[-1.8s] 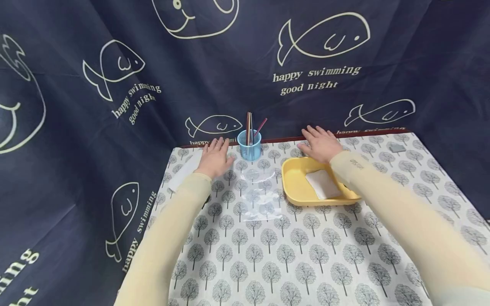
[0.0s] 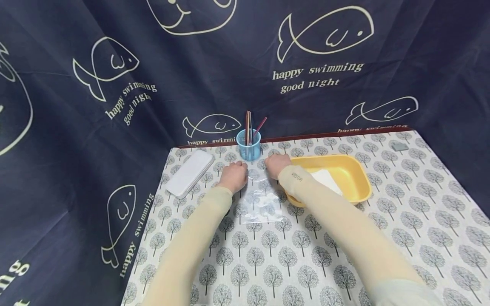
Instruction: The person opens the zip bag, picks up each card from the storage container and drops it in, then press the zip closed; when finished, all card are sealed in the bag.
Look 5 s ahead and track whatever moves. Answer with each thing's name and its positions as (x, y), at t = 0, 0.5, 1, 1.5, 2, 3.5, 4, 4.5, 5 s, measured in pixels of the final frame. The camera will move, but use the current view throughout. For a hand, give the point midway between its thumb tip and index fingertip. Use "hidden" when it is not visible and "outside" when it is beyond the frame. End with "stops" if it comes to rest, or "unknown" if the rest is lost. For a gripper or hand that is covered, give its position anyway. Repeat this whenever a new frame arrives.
clear plastic zip bag: (260, 196) (260, 195) (256, 193) (255, 188) (256, 179) (257, 177) (259, 176) (256, 175) (258, 179)
left hand: (250, 174) (250, 176) (246, 173) (250, 168) (251, 160) (265, 177) (266, 180) (266, 180) (260, 189)
right hand: (276, 170) (276, 171) (274, 171) (272, 176) (272, 169) (271, 182) (268, 183) (265, 184) (270, 183)

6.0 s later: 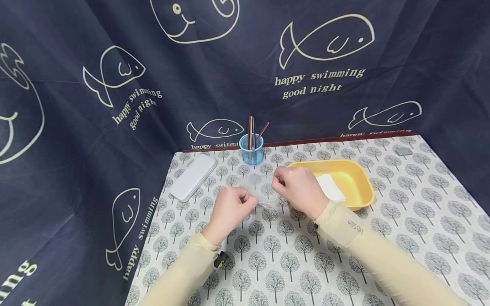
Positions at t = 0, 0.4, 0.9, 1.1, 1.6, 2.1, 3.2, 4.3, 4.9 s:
clear plastic zip bag: (260, 188) (260, 188) (259, 190) (257, 189) (260, 186) (262, 175) (261, 177) (264, 174) (260, 175)
left hand: (255, 206) (253, 208) (248, 197) (248, 181) (254, 166) (251, 161) (248, 170) (257, 165) (252, 165)
right hand: (283, 181) (283, 182) (279, 191) (278, 191) (279, 183) (281, 175) (285, 180) (282, 181) (278, 181)

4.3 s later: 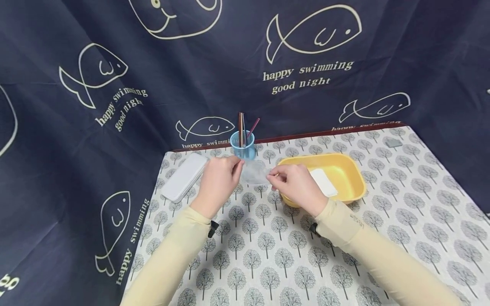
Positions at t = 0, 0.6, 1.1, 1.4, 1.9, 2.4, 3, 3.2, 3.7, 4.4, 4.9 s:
right hand: (272, 178) (269, 179) (267, 181) (268, 181) (291, 167) (315, 159) (323, 169) (323, 170) (322, 181) (324, 184) (325, 183)

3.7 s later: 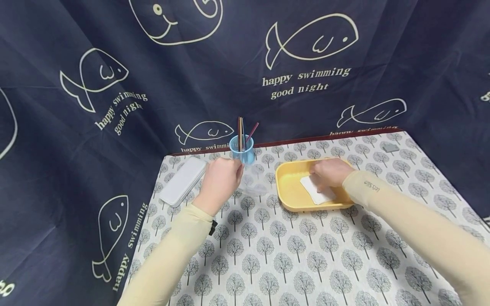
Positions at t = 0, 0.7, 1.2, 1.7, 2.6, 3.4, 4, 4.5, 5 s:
white square card: (318, 190) (319, 189) (318, 190) (319, 191) (317, 188) (317, 183) (310, 175) (299, 160) (279, 157)
left hand: (245, 167) (245, 167) (244, 167) (242, 168) (239, 166) (237, 159) stops
right hand: (321, 185) (323, 188) (324, 187) (324, 181) (327, 176) (330, 174) (326, 167) (319, 156) (300, 153)

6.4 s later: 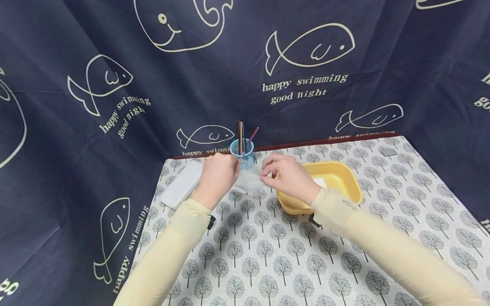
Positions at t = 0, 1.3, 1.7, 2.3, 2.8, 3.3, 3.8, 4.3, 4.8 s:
right hand: (266, 179) (261, 188) (263, 188) (265, 180) (291, 167) (308, 169) (317, 178) (322, 187) (322, 190)

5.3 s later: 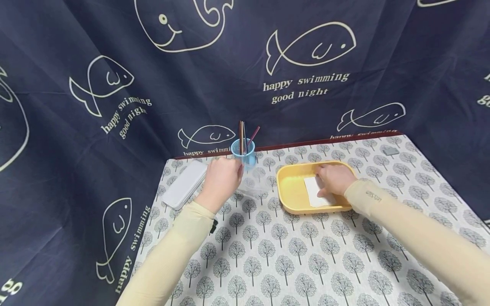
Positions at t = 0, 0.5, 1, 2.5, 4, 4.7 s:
white square card: (319, 191) (316, 190) (316, 190) (299, 170) (249, 182) (246, 184)
right hand: (323, 186) (323, 178) (327, 178) (315, 156) (276, 170) (265, 180)

